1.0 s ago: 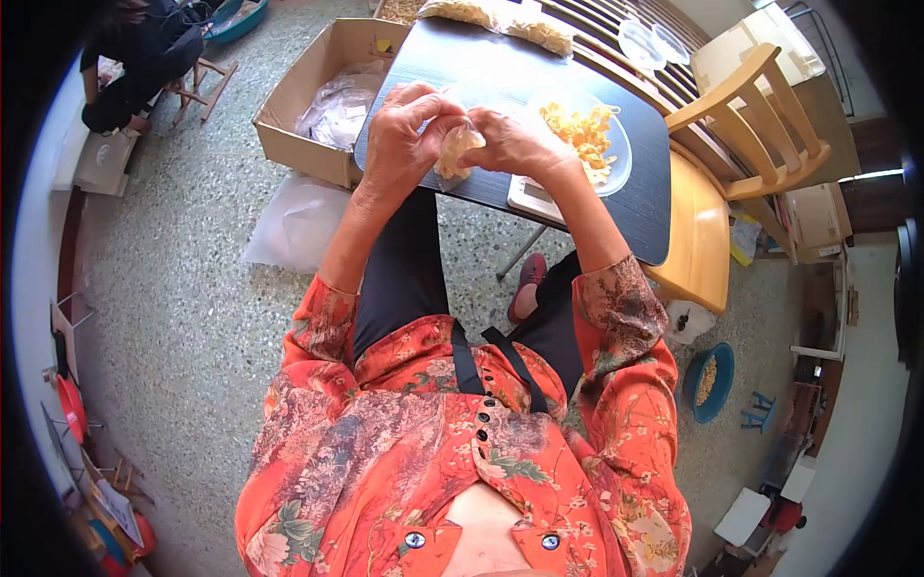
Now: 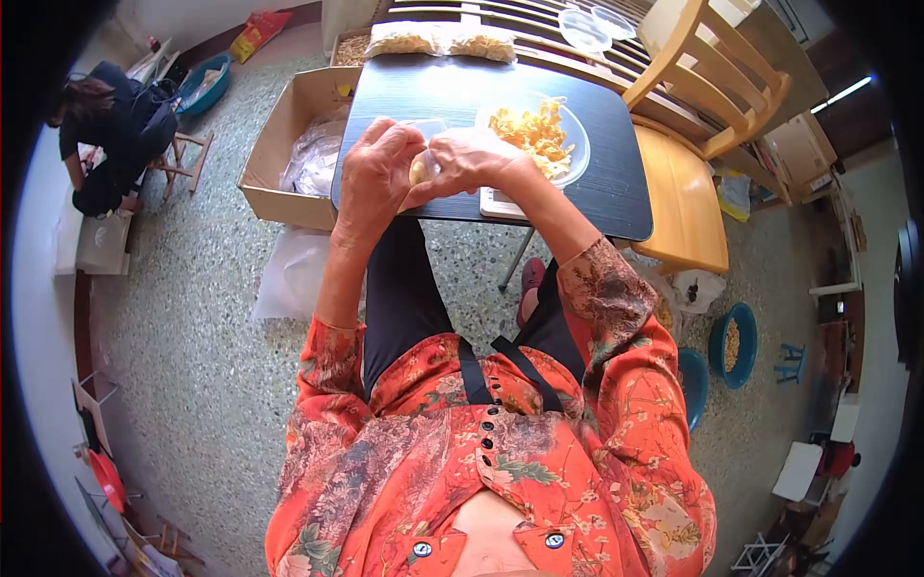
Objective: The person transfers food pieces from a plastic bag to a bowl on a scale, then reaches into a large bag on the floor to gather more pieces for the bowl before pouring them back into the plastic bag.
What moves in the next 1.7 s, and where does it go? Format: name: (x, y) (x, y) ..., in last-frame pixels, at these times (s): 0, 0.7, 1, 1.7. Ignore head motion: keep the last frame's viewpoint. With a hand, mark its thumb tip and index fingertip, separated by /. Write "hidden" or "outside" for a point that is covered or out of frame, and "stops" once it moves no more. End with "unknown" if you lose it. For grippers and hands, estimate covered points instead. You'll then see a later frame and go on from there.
small clear plastic bag of yellow food pieces: (423, 164) (435, 161) (437, 160) (460, 155)
left hand: (418, 149)/(417, 142) (420, 142)/(421, 135) (420, 141)/(419, 135) (457, 143)/(454, 135)
right hand: (406, 205)/(442, 181) (439, 136)/(432, 125) (536, 117)/(534, 104) (532, 169)/(520, 152)

